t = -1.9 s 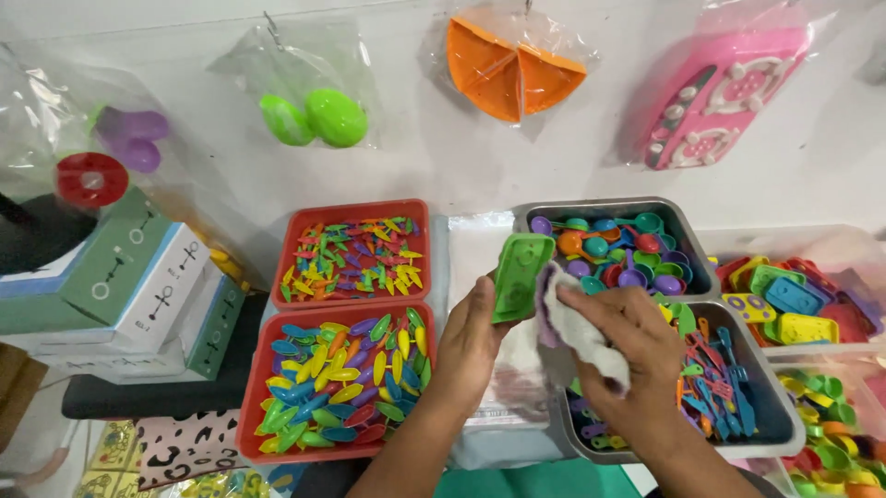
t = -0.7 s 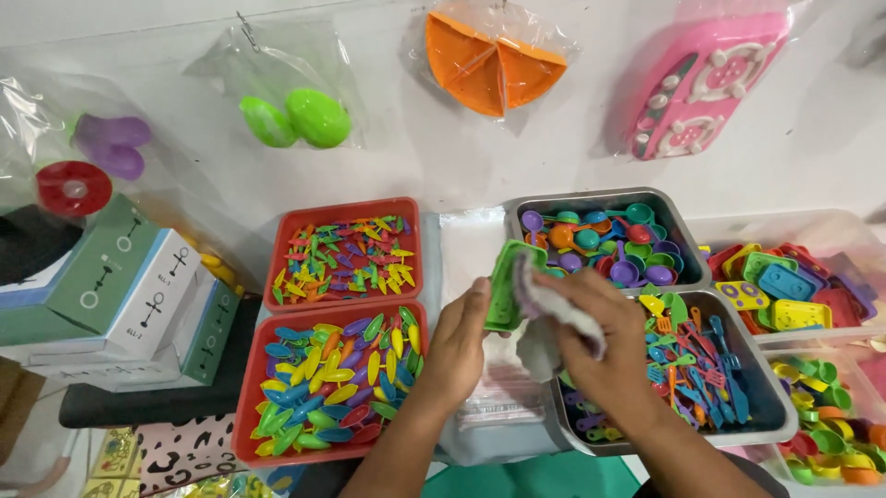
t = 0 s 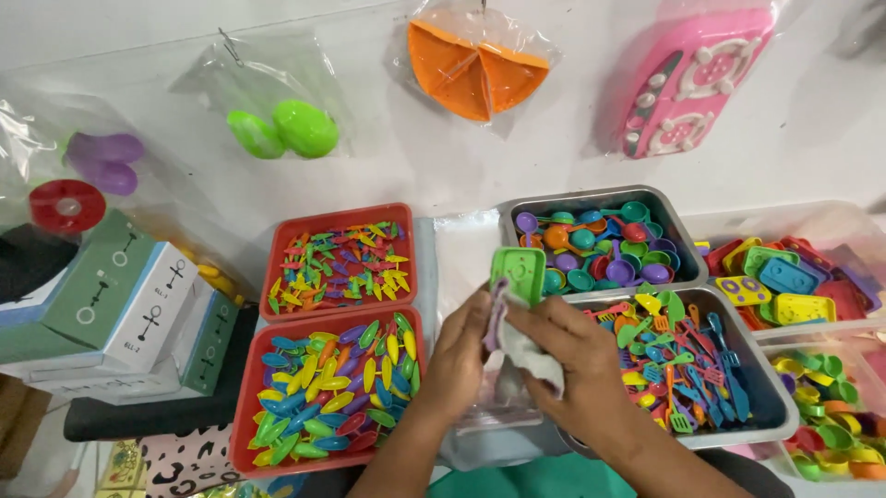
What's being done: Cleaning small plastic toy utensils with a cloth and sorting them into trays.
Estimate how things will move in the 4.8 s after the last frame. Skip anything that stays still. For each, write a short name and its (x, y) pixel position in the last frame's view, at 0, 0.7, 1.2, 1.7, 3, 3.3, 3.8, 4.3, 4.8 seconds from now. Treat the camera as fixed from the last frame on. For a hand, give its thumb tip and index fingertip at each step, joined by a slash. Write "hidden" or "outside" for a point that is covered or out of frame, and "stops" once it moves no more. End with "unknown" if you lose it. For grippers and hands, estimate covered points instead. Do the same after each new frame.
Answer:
green toy stove: (518, 277) (512, 299) (498, 299) (491, 285) (522, 285) (520, 280) (500, 274) (514, 287) (489, 283)
grey and purple cloth: (521, 346) (549, 327) (542, 306) (518, 340) (527, 336) (524, 333) (504, 354) (521, 358) (528, 319)
left hand: (477, 302)/(506, 282) (498, 312)/(522, 273) (470, 298)/(510, 281) (457, 295)/(495, 273) (479, 305)/(511, 280) (480, 301)/(516, 283) (463, 294)/(500, 274) (481, 302)/(506, 279) (454, 288)/(491, 267)
right hand: (530, 372)/(503, 307) (546, 331)/(524, 283) (554, 339)/(533, 277) (526, 357)/(510, 301) (521, 356)/(505, 294) (522, 355)/(505, 292) (510, 375)/(491, 315) (508, 345)/(509, 326) (538, 345)/(510, 300)

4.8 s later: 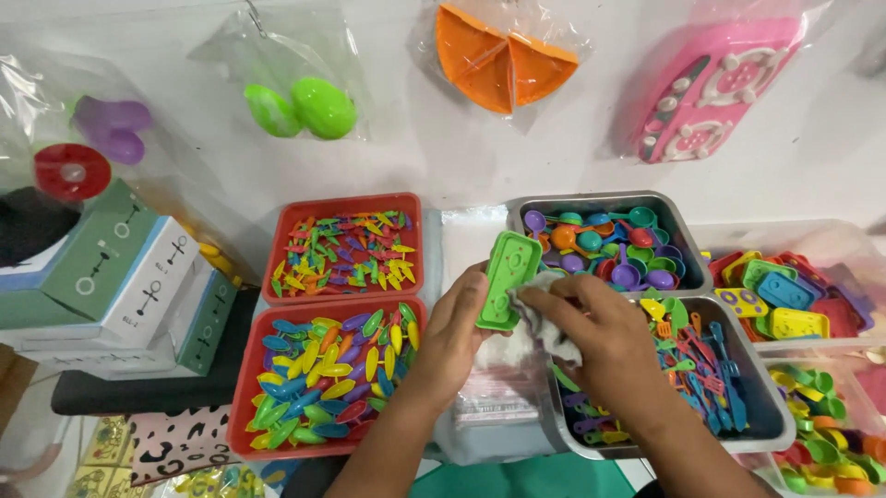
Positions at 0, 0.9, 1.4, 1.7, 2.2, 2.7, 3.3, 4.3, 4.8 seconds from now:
green toy stove: (508, 279) (512, 286) (501, 282) (521, 294) (520, 303) (485, 263) (501, 276) (481, 261) (481, 261)
grey and purple cloth: (545, 318) (526, 353) (564, 344) (599, 305) (570, 294) (514, 289) (641, 251) (589, 327) (543, 363)
left hand: (473, 283)/(509, 263) (469, 285)/(495, 278) (464, 286)/(505, 261) (528, 328)/(511, 263) (526, 321)/(526, 271) (450, 287)/(502, 258) (505, 271)/(497, 249) (547, 302)/(550, 284) (560, 334)/(567, 315)
right hand: (553, 344)/(529, 297) (529, 363)/(505, 323) (557, 314)/(543, 295) (614, 282)/(604, 277) (564, 318)/(558, 267) (522, 365)/(490, 293) (636, 259)/(644, 243) (578, 303)/(579, 295) (555, 308)/(558, 291)

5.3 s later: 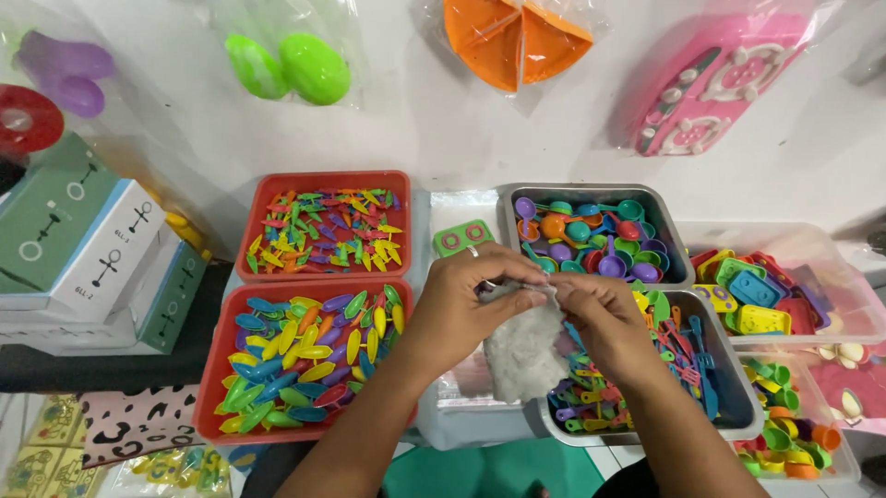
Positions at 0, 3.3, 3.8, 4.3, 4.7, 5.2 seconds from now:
grey and purple cloth: (525, 346) hidden hidden (371, 301) (500, 257) (457, 273)
small orange toy pot: hidden hidden hidden hidden (658, 278) (490, 277)
right hand: (565, 291)/(543, 290) (751, 385)/(788, 378) (723, 397)/(727, 396) (793, 380)/(794, 383) (665, 310)/(683, 310) (481, 309)/(492, 267)

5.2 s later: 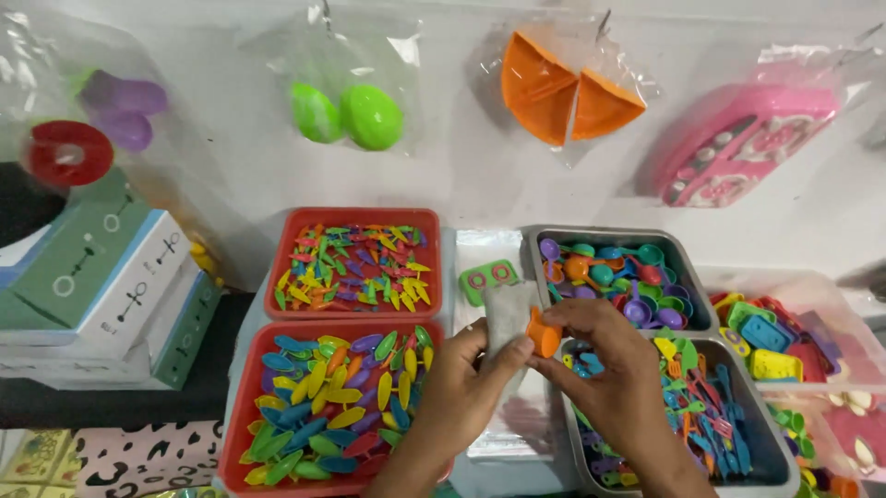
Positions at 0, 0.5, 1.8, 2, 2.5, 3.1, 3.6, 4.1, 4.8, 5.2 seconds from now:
grey and purple cloth: (508, 326) (531, 353) (514, 344) (485, 325) (509, 321) (509, 316) (516, 334) (517, 339) (520, 345) (520, 334)
small orange toy pot: (543, 333) (560, 343) (549, 344) (564, 333) (541, 334) (535, 345) (561, 328) (558, 333) (553, 362) (544, 352)
left hand: (520, 347)/(530, 349) (538, 357)/(553, 353) (498, 342)/(528, 336) (474, 327)/(497, 349) (497, 338)/(526, 353) (492, 341)/(516, 365) (508, 336)/(533, 348) (503, 352)/(525, 333) (518, 365)/(538, 344) (518, 345)/(534, 359)
right hand: (532, 364)/(546, 324) (547, 370)/(566, 324) (536, 374)/(556, 324) (544, 362)/(560, 318) (529, 360)/(547, 315) (530, 371)/(539, 326) (552, 361)/(577, 300) (543, 364)/(560, 309) (544, 408)/(548, 337) (543, 383)/(548, 329)

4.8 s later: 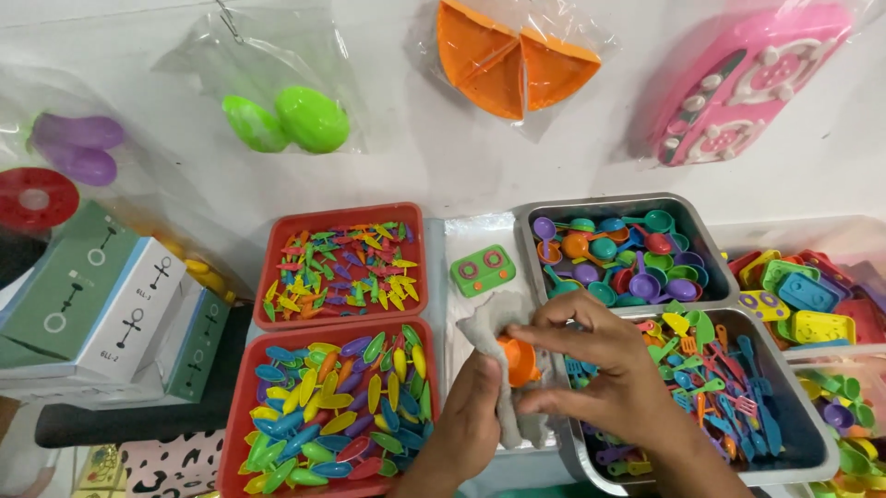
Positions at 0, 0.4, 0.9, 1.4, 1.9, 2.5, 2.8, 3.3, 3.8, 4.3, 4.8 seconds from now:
grey and purple cloth: (494, 339) (492, 328) (492, 335) (498, 324) (509, 341) (500, 340) (494, 321) (537, 361) (513, 357) (531, 332) (481, 325)
small orange toy pot: (518, 360) (516, 346) (514, 339) (526, 325) (526, 346) (521, 343) (520, 335) (520, 361) (519, 389) (519, 355) (519, 324)
left hand: (488, 364)/(519, 333) (486, 342)/(513, 352) (495, 342)/(514, 337) (516, 364)/(521, 347) (519, 378)/(516, 332) (496, 340)/(511, 352) (488, 344)/(517, 340) (521, 360)/(546, 340) (502, 349)/(526, 362) (521, 373)/(529, 348) (490, 344)/(497, 333)
right hand: (514, 411)/(510, 333) (516, 381)/(511, 324) (513, 396)/(518, 302) (518, 375)/(529, 312) (533, 353)/(530, 340) (519, 389)/(522, 308) (519, 374)/(526, 298) (551, 349)/(553, 324) (525, 370)/(535, 361) (558, 336)/(571, 326) (522, 360)/(537, 358)

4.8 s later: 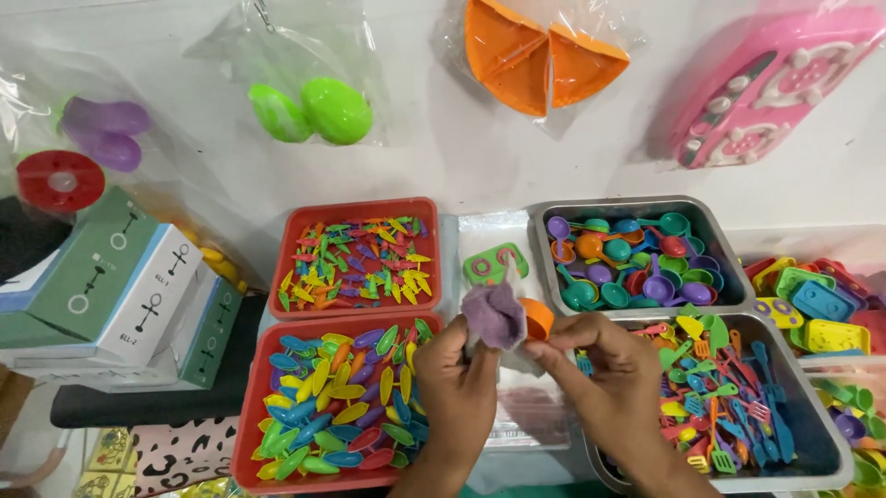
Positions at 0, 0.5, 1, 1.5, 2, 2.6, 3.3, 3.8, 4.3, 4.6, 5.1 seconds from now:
grey and purple cloth: (497, 318) (522, 320) (477, 300) (493, 295) (526, 342) (516, 338) (435, 295) (385, 288) (398, 295) (404, 288) (422, 293)
small orange toy pot: (534, 320) (556, 323) (507, 325) (519, 320) (549, 325) (532, 353) (550, 321) (500, 327) (500, 301) stops
left hand: (505, 337)/(512, 327) (539, 342)/(546, 326) (479, 350)/(480, 321) (494, 322)/(512, 328) (524, 343)/(539, 355) (518, 335)/(532, 361) (397, 297)/(432, 264) (372, 257)/(380, 268) (366, 279)/(395, 265) (378, 275)/(399, 263) (405, 280)/(417, 265)
right hand: (535, 356)/(551, 354) (568, 360)/(574, 316) (511, 361)/(520, 307) (528, 323)/(526, 294) (547, 326)/(559, 307) (533, 334)/(542, 302) (557, 321)/(553, 300) (502, 317)/(508, 311) (630, 239)/(625, 230) (646, 251)/(643, 238) (618, 255)/(628, 235)

